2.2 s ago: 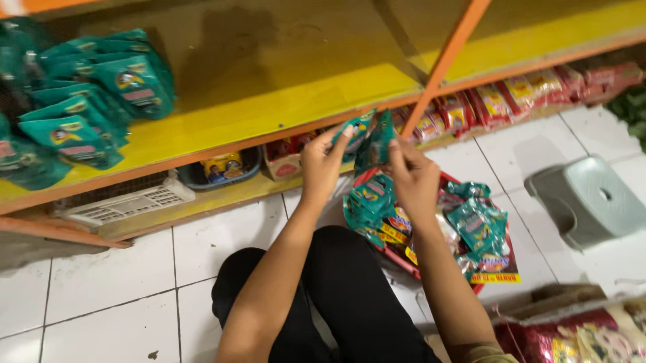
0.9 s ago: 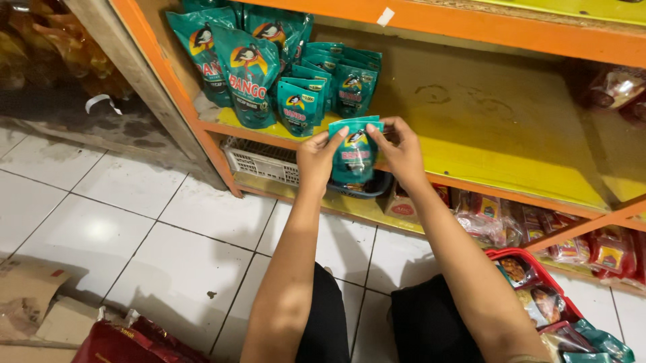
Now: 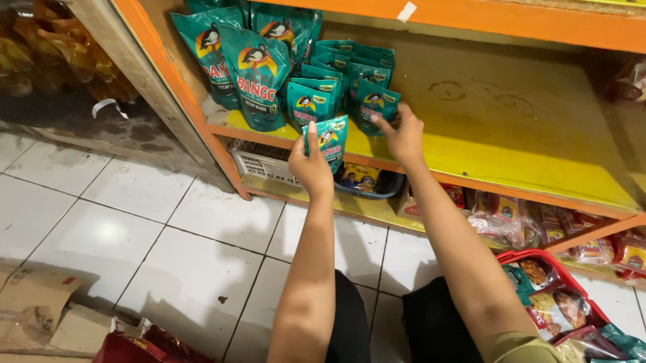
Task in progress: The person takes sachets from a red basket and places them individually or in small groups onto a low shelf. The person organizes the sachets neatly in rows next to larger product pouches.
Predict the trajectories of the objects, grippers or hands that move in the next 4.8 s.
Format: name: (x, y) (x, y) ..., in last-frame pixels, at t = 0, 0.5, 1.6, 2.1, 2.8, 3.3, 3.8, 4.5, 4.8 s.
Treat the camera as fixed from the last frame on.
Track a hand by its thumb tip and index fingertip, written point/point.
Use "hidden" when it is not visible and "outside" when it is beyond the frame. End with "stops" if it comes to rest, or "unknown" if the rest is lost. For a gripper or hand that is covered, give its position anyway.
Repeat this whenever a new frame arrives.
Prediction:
small teal Bango sachet: (327, 143) (340, 140) (364, 107) (358, 106) (358, 106) (358, 106) (358, 106) (358, 106) hidden
small teal Bango sachet: hidden hidden hidden hidden (520, 282) (531, 286) (478, 188) (372, 126) (353, 117)
left hand: (311, 125)/(320, 135) (326, 124)/(334, 134) (345, 136)/(347, 128) (440, 160)/(436, 145) (523, 260)/(525, 244) (529, 309)/(549, 263) (477, 172)/(478, 171) (311, 115)/(325, 112) (310, 134)/(322, 130)
right hand: (376, 118)/(389, 111) (367, 118)/(383, 108) (363, 130)/(378, 117) (451, 142)/(462, 131) (499, 321)/(510, 289) (553, 286)/(547, 295) (500, 183)/(492, 184) (384, 128)/(383, 140) (357, 130)/(367, 129)

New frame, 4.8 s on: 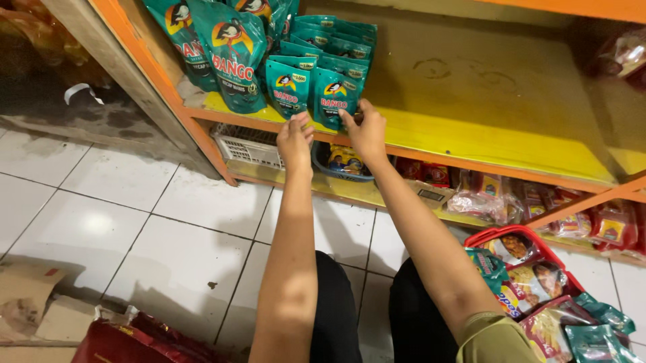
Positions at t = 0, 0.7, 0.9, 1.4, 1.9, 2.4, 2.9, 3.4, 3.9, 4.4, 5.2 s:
small teal Bango sachet: hidden hidden hidden (479, 268) (478, 264) (482, 266) (496, 258) (505, 183) (412, 140) (447, 132) (482, 122)
small teal Bango sachet: hidden hidden hidden hidden hidden (494, 268) (506, 260) (520, 189) (419, 139) (455, 125) (473, 115)
small teal Bango sachet: hidden hidden hidden hidden hidden hidden hidden hidden hidden (443, 123) (459, 115)
left hand: (293, 118)/(305, 114) (426, 132)/(423, 127) (520, 206)/(518, 190) (495, 235)/(495, 227) (486, 238)/(485, 231) (483, 238)/(483, 229) (475, 240)/(477, 226) (488, 209)/(488, 179) (398, 138)/(394, 141) (438, 119)/(424, 126) (450, 140)/(419, 117)
right hand: (340, 112)/(351, 111) (422, 132)/(425, 118) (509, 199)/(514, 190) (463, 282)/(469, 263) (463, 260)/(471, 262) (458, 285)/(474, 262) (510, 263)/(518, 278) (492, 185)/(498, 195) (423, 129)/(443, 106) (452, 133)/(455, 112) (490, 123)/(490, 115)

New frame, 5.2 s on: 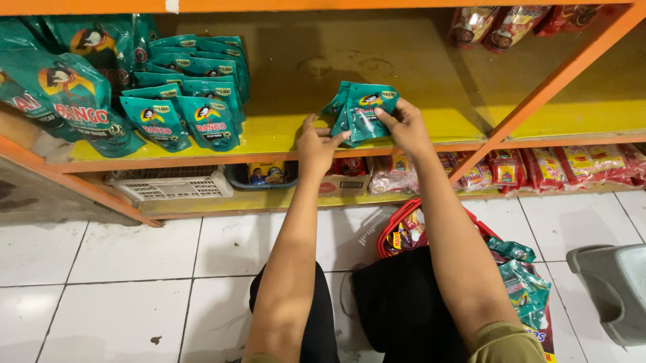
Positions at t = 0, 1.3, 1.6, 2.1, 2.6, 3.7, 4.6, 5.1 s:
small teal Bango sachet: (369, 112) (391, 116) (412, 112) (386, 109) (322, 148) (282, 112) (291, 78) (277, 68)
small teal Bango sachet: (352, 110) (378, 107) (396, 105) stops
small teal Bango sachet: (348, 109) (367, 106) hidden hidden hidden (390, 110) stops
small teal Bango sachet: (339, 105) (365, 106) stops
small teal Bango sachet: (335, 105) (352, 99) stops
left hand: (347, 135)/(315, 117) (364, 129)/(349, 115) (379, 137)/(367, 115) (358, 119)/(353, 108) (316, 128)/(318, 128) (259, 134)/(260, 125) (274, 140)/(275, 117) (282, 139)/(284, 115)
right hand: (375, 111)/(374, 103) (400, 115)/(413, 98) (423, 115)/(439, 104) (403, 109)/(406, 100) (333, 124)/(330, 122) (284, 133)/(305, 112) (298, 89)/(306, 91) (287, 78)/(293, 73)

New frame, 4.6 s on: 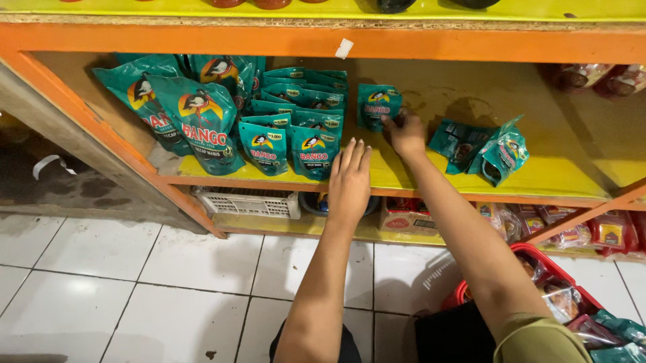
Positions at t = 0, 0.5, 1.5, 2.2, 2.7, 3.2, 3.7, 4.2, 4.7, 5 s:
small teal Bango sachet: (378, 107) (363, 95) (369, 95) (369, 95) (369, 95) (369, 95) (369, 95) (369, 95) hidden hidden
small teal Bango sachet: (504, 153) (504, 153) (508, 148) (543, 125) (401, 167) (398, 182) (397, 159) (374, 114) (372, 104) (372, 104)
left hand: (361, 169)/(366, 147) (368, 168)/(374, 145) (384, 173)/(383, 152) (420, 162)/(418, 155) (370, 153)/(375, 149) (375, 163)/(372, 155) (364, 155)/(364, 145) (373, 164)/(369, 146) (382, 165)/(380, 147) (387, 166)/(373, 134)
right hand: (383, 118)/(390, 121) (371, 105)/(377, 101) (456, 151)/(460, 128) (523, 141)/(535, 118) (426, 183)/(439, 134) (403, 160)/(400, 161) (395, 153)/(406, 148) (373, 133)/(385, 121) (378, 128)/(387, 111) (405, 147)/(414, 133)

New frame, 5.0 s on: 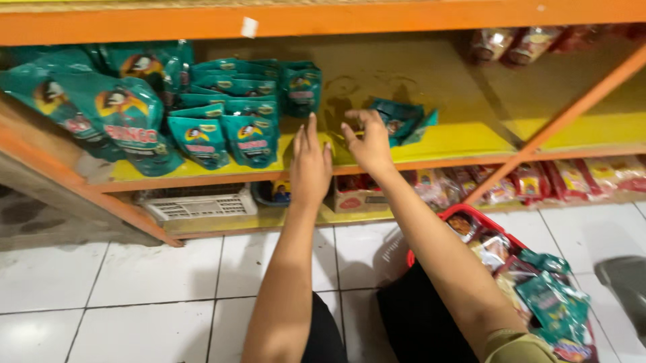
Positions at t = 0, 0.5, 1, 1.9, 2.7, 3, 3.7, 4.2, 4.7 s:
small teal Bango sachet: (421, 127) (425, 122) (359, 147) (310, 99) (304, 98) (304, 98) (304, 98) (304, 98) hidden
small teal Bango sachet: (404, 121) (404, 121) (404, 121) (404, 121) (404, 121) (401, 124) (355, 149) (314, 117) (308, 103)
left hand: (328, 146)/(310, 116) (362, 152)/(352, 125) (338, 138)/(338, 140) (297, 143)/(296, 135) (318, 143)/(317, 137) (326, 144)/(326, 137) (330, 143)/(327, 139) (289, 141)/(283, 132) (297, 148)/(294, 137)
right hand: (344, 127)/(350, 113) (421, 111)/(425, 121) (375, 116)/(387, 110) (318, 118)/(328, 106) (371, 121)/(366, 110) (410, 129)/(405, 119) (364, 133)/(375, 97) (324, 119)/(326, 121) (311, 125)/(326, 115)

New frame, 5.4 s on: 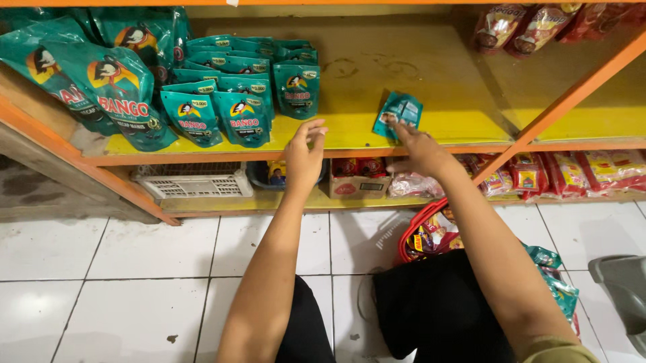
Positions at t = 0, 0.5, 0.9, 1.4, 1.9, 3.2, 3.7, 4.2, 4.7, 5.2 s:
small teal Bango sachet: (398, 116) (359, 138) (333, 141) (320, 137) (307, 107) hidden hidden hidden (291, 100) (291, 100)
small teal Bango sachet: hidden hidden hidden hidden hidden (544, 282) (510, 282) (495, 244) (387, 130) (312, 116)
left hand: (322, 132)/(321, 121) (355, 146)/(337, 120) (327, 136)/(327, 131) (309, 126)/(305, 140) (284, 123)/(289, 120) (481, 220)/(480, 205) (476, 225)/(475, 215) (485, 256)/(492, 233) (372, 124)/(369, 126) (280, 119)/(277, 112)
right hand: (388, 169)/(390, 120) (371, 122)/(368, 116) (347, 132)/(347, 120) (336, 132)/(334, 132) (307, 122)/(326, 107) (511, 270)/(528, 261) (498, 295)/(533, 292) (497, 250)/(499, 244) (416, 126)/(408, 130) (335, 105)/(332, 113)

